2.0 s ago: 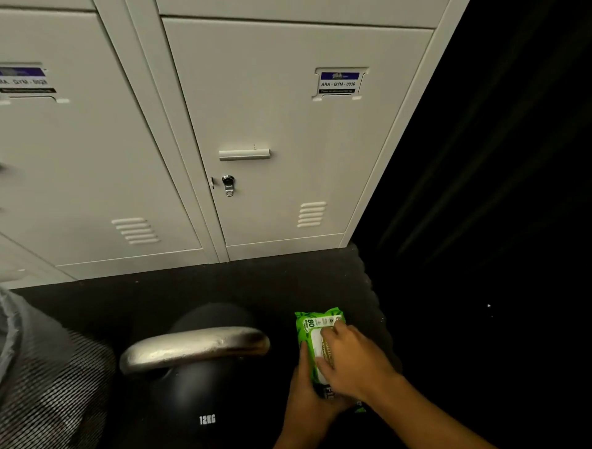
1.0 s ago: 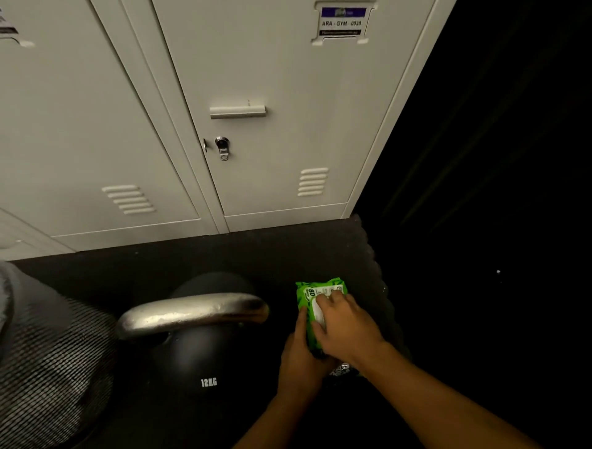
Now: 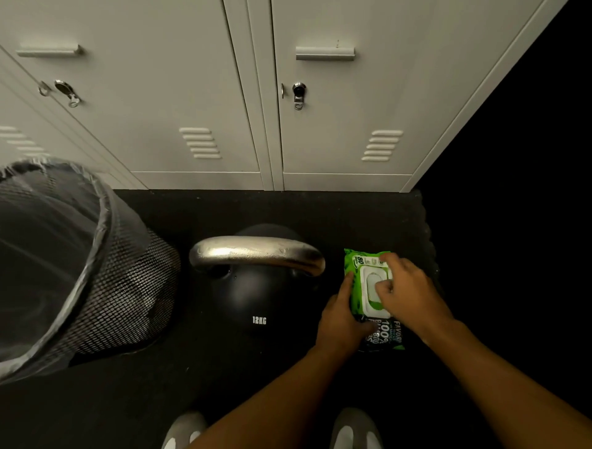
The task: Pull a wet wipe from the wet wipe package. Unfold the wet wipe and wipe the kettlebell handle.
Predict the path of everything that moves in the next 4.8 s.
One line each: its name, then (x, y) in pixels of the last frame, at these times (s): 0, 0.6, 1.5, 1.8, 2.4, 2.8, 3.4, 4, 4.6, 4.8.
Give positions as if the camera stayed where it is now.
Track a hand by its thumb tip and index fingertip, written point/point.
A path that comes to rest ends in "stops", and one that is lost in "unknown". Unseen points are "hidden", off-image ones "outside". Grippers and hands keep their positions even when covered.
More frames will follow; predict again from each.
green wet wipe package with white lid: (373, 299) (374, 299) (375, 299) (375, 298) (378, 300) (396, 309) stops
white wet wipe: hidden hidden hidden hidden (378, 252) (375, 207) hidden hidden hidden hidden
left hand: (377, 328)/(348, 270) (377, 326)/(348, 271) (376, 330)/(349, 272) (376, 330)/(350, 272) (375, 329)/(352, 272) (362, 204)/(389, 215) unknown
right hand: (385, 281)/(382, 258) (379, 303)/(369, 275) (376, 289)/(373, 286) (374, 293)/(375, 300) (389, 246)/(391, 245) (395, 201)/(383, 202) unknown

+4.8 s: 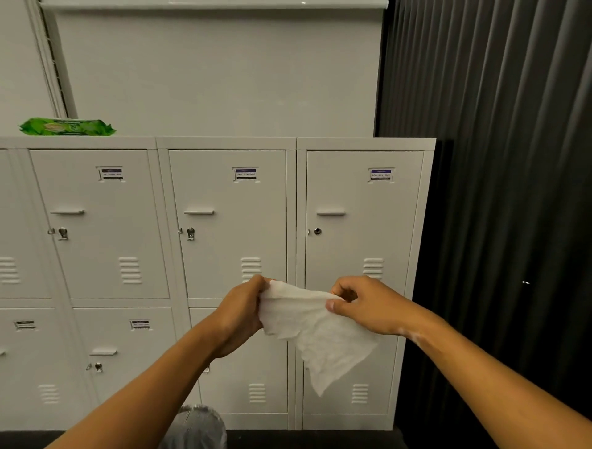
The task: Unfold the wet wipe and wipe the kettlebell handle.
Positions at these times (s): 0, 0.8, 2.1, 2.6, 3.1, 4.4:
white wet wipe: (316, 331) (294, 314) (290, 315) (251, 373) (262, 393) (228, 361)
left hand: (272, 283)/(294, 292) (242, 291)/(252, 279) (232, 286)/(236, 289) (276, 305)/(275, 306) (279, 345)/(279, 332) (258, 382)/(238, 357)
right hand: (325, 299)/(330, 305) (345, 309)/(344, 304) (342, 291)/(345, 309) (309, 362)/(298, 331) (278, 353)/(282, 357) (249, 360)/(249, 359)

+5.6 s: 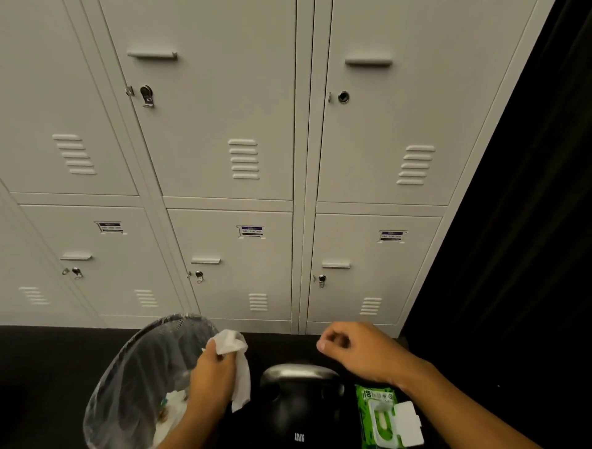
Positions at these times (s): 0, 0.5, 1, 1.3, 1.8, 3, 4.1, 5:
white wet wipe: (235, 361) (276, 376) (283, 366) (285, 365) (282, 368) (267, 384) (273, 368) (269, 368)
left hand: (232, 348)/(233, 344) (274, 378)/(282, 363) (292, 391)/(288, 359) (290, 389)/(291, 369) (288, 387)/(290, 355) (288, 410)/(275, 366) (288, 376)/(285, 382) (292, 370)/(285, 369)
right hand: (318, 341)/(319, 342) (330, 346)/(325, 342) (316, 390)/(318, 338) (325, 429)/(330, 357) (313, 424)/(320, 368) (315, 427)/(321, 369) (315, 426)/(321, 368) (315, 424)/(319, 364)

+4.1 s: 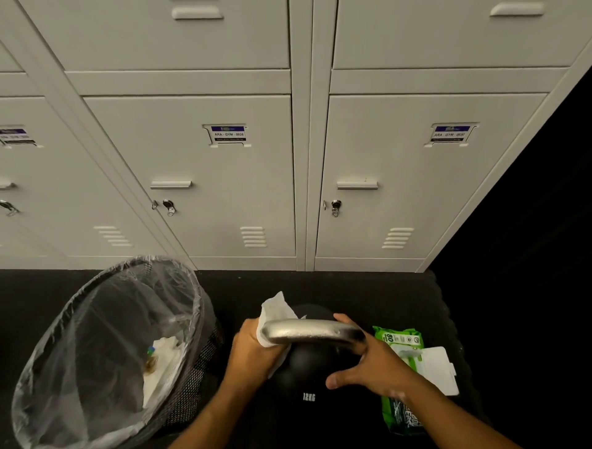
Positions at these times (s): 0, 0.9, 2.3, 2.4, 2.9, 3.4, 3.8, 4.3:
white wet wipe: (273, 321) (267, 322) (294, 325) (296, 332) (297, 330) (306, 327) (313, 322) (319, 326)
left hand: (293, 331)/(288, 339) (297, 324)/(289, 324) (306, 338)/(301, 317) (305, 347)/(305, 323) (310, 343)/(305, 327) (315, 343)/(311, 320) (307, 350)/(311, 317) (316, 346)/(316, 318)

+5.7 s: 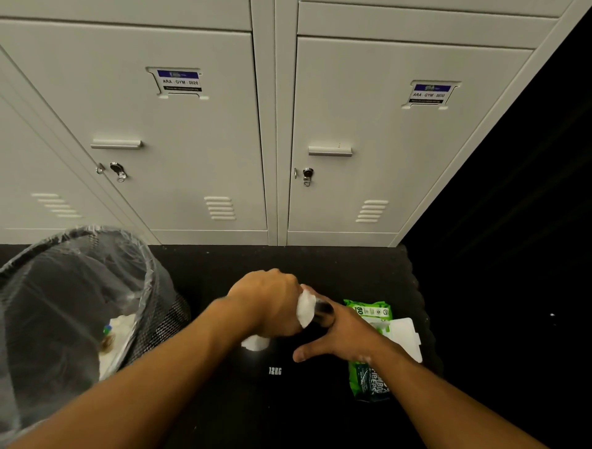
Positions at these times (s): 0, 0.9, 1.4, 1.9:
white wet wipe: (303, 310) (311, 300) (277, 325) (277, 326)
left hand: (302, 319)/(296, 303) (304, 316)/(309, 294) (305, 332)/(309, 323) (303, 335)/(302, 320)
right hand: (290, 358)/(299, 286) (295, 358)/(299, 305) (295, 357)/(301, 291) (293, 360)/(301, 300)

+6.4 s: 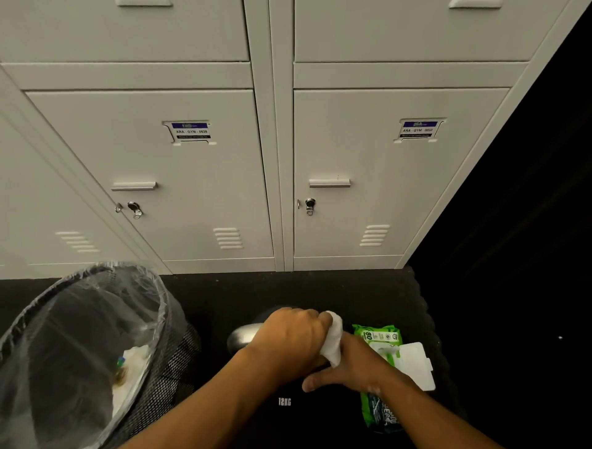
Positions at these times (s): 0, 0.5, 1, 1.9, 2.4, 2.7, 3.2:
white wet wipe: hidden hidden (276, 359) (284, 373) (281, 394) (278, 421) (266, 347)

